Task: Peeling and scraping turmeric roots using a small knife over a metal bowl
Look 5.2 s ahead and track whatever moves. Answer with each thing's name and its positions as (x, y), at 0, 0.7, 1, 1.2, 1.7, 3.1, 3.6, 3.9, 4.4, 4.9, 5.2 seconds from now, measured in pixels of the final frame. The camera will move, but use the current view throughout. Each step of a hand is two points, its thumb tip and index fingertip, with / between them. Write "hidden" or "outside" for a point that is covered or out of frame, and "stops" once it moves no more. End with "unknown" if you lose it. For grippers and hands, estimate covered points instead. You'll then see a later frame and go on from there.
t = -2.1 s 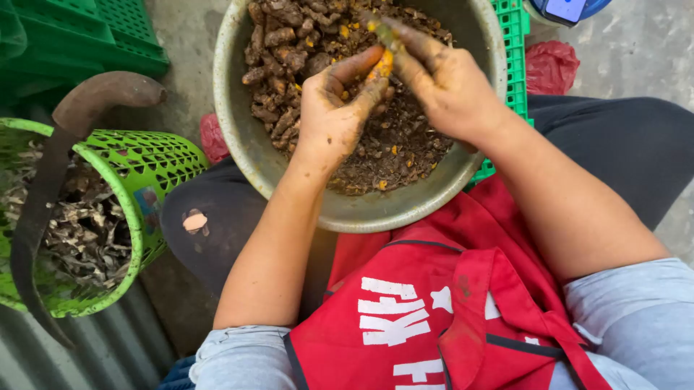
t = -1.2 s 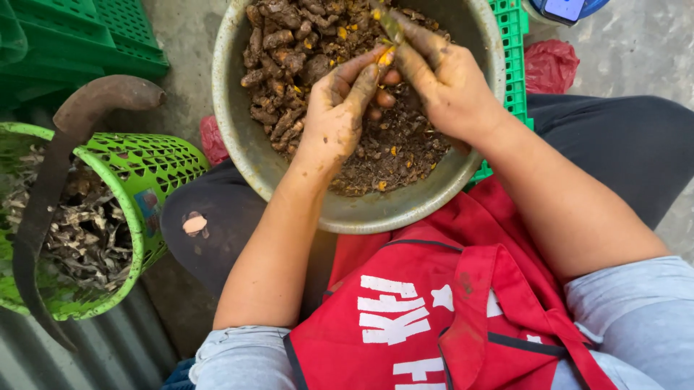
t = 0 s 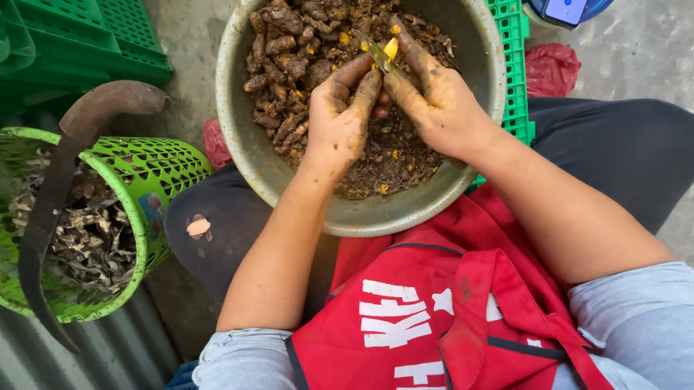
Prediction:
small knife with wooden handle: (381, 58) (381, 50) (378, 61) (390, 49) (386, 56) (426, 72) (377, 85) (397, 59) (392, 65) (378, 80) (384, 74)
slender turmeric root: (387, 54) (382, 54) (381, 55) (382, 61) (380, 54) (385, 56) (354, 58) (364, 73) (367, 52) (380, 62) (379, 61)
left hand: (377, 77)/(376, 54) (378, 79)/(377, 53) (365, 67)/(380, 61) (373, 71)/(389, 63) (365, 68)/(382, 53) (372, 64)/(387, 48) (359, 62)/(358, 49) (380, 77)/(377, 60) (372, 74)/(370, 50) (381, 87)/(387, 71) (378, 86)/(380, 55)
right hand: (389, 79)/(382, 37) (386, 69)/(378, 32) (390, 84)/(393, 21) (394, 69)/(387, 68) (398, 73)/(407, 12) (412, 40)/(391, 29) (391, 104)/(363, 74) (406, 78)/(396, 76) (401, 83)/(395, 30) (390, 96)/(393, 24) (395, 89)/(394, 24)

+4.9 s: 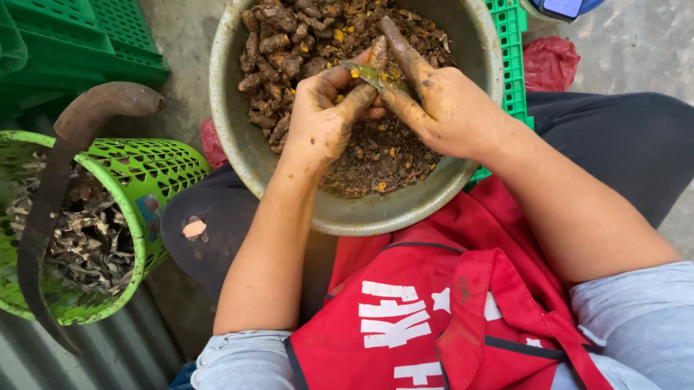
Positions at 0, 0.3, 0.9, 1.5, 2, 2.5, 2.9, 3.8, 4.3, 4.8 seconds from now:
small knife with wooden handle: (373, 78) (379, 72) (380, 59) (374, 75) (376, 62) (392, 48) (374, 66) (375, 60) (384, 49) (394, 44)
left hand: (376, 85)/(382, 69) (373, 84)/(375, 52) (371, 79)/(369, 60) (370, 82)/(379, 59) (368, 75)/(366, 61) (374, 86)/(376, 57) (366, 73)/(373, 53) (371, 74)/(379, 74) (370, 80)/(373, 52) (372, 82)/(378, 54)
right hand: (385, 94)/(388, 21) (390, 87)/(389, 21) (390, 78)/(379, 32) (386, 92)/(383, 33) (386, 78)/(376, 29) (396, 65)/(381, 34) (387, 81)/(393, 16) (388, 78)/(384, 22) (393, 68)/(389, 11) (395, 55)/(384, 64)

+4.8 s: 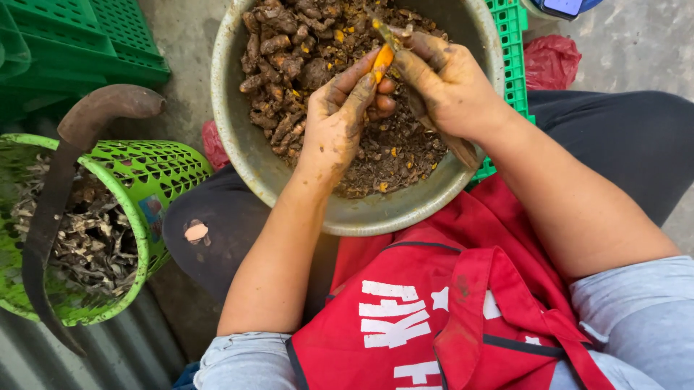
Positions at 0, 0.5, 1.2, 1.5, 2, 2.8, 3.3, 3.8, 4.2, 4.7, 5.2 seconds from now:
small knife with wooden handle: (395, 44) (373, 70) (389, 46) (378, 61) (385, 56) (382, 60) (377, 54) (371, 61) (440, 85) (393, 67) (378, 67)
slender turmeric root: (382, 62) (379, 55) (379, 59) (383, 54) (387, 59) (381, 51) (364, 68) (358, 70) (377, 49) (396, 42) (376, 44)
left hand: (373, 82)/(378, 54) (370, 75)/(376, 48) (381, 83)/(377, 49) (384, 81)/(385, 61) (385, 76)/(390, 56) (373, 75)/(378, 63) (358, 86)/(364, 57) (352, 90)/(355, 59) (363, 69)/(373, 41) (386, 66)/(394, 62) (371, 78)/(376, 65)
right hand: (395, 55)/(385, 64) (384, 86)/(381, 24) (395, 62)/(384, 18) (390, 80)/(370, 40) (396, 71)/(389, 14) (390, 74)/(393, 14) (384, 67)/(370, 27) (378, 76)/(358, 37) (422, 46)/(397, 50) (402, 83)/(418, 5) (387, 80)/(386, 8)

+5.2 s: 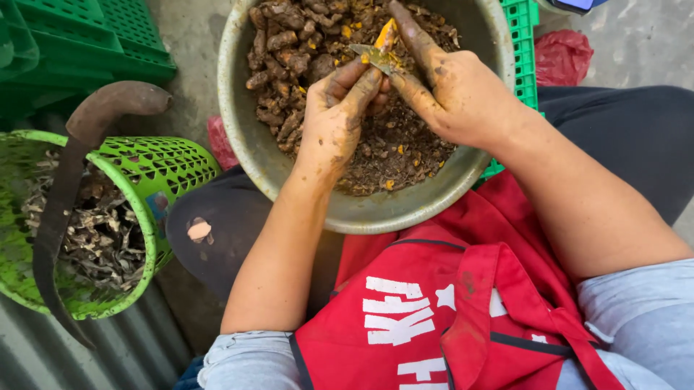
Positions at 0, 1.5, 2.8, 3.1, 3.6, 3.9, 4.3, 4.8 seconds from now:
small knife with wooden handle: (385, 64) (373, 61) (396, 51) (395, 57) (390, 58) (437, 92) (378, 72) (372, 77)
slender turmeric root: (384, 41) (367, 60) (376, 61) (374, 61) (373, 61) (379, 58) (377, 51) (376, 57)
left hand: (378, 75)/(383, 62) (363, 87)/(359, 61) (372, 79)/(376, 51) (368, 78)/(368, 46) (369, 77)/(369, 48) (374, 81)/(373, 47) (366, 78)/(379, 68) (363, 77)/(372, 54)
right hand: (395, 78)/(394, 4) (383, 82)/(373, 25) (402, 65)/(383, 26) (399, 71)/(375, 34) (396, 73)/(378, 29) (409, 52)/(410, 66) (385, 89)/(391, 8) (380, 95)/(388, 17)

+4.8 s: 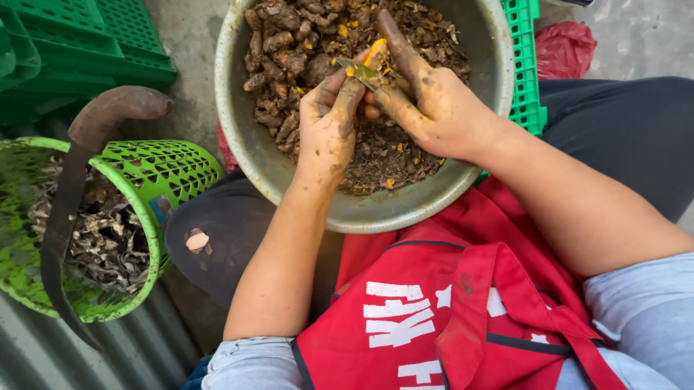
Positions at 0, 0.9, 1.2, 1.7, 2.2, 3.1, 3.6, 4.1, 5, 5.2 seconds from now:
small knife with wooden handle: (369, 77) (369, 76) (383, 52) (428, 90) (365, 72) (400, 121) (406, 105) (405, 118) (414, 109) (416, 108)
left hand: (360, 77)/(368, 53) (358, 76)/(370, 74) (362, 80)/(370, 65) (366, 80)/(376, 66) (362, 78)/(370, 50) (282, 26)/outside (390, 101)/(361, 51) (365, 81)/(359, 78) (304, 146)/(306, 138) (308, 140)/(310, 137)
right hand: (376, 95)/(383, 16) (381, 86)/(382, 14) (390, 65)/(369, 31) (404, 47)/(382, 19) (378, 91)/(386, 17) (414, 139)/(397, 93) (415, 134)/(394, 46) (397, 144)/(386, 34) (433, 133)/(399, 59) (440, 136)/(405, 67)

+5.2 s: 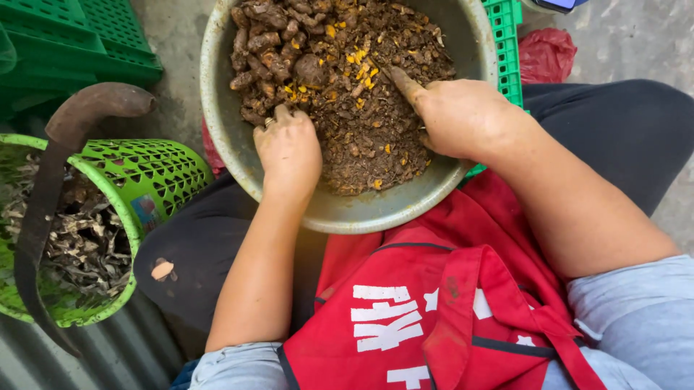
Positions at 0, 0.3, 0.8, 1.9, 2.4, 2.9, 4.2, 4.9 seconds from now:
small knife with wooden handle: (403, 107) (406, 105) (393, 65) (350, 111) (353, 95) (360, 88) (346, 109) (377, 86)
short ridged turmeric root: hidden hidden (325, 60) (321, 94) (321, 88) (327, 86) (335, 74) (331, 72)
left hand: (296, 138)/(298, 135) (327, 129)/(320, 118) (306, 25)/(347, 17) (249, 70)/(329, 63) (271, 37)/(350, 38) (288, 30)/(360, 46) (267, 56)/(348, 37) (264, 43)/(337, 38)
right hand: (427, 135)/(393, 67) (425, 129)/(422, 99) (402, 85)/(397, 67) (370, 142)/(372, 128) (363, 110)/(382, 124) (369, 104)/(362, 90) (358, 131)/(364, 118) (375, 101)/(368, 81)

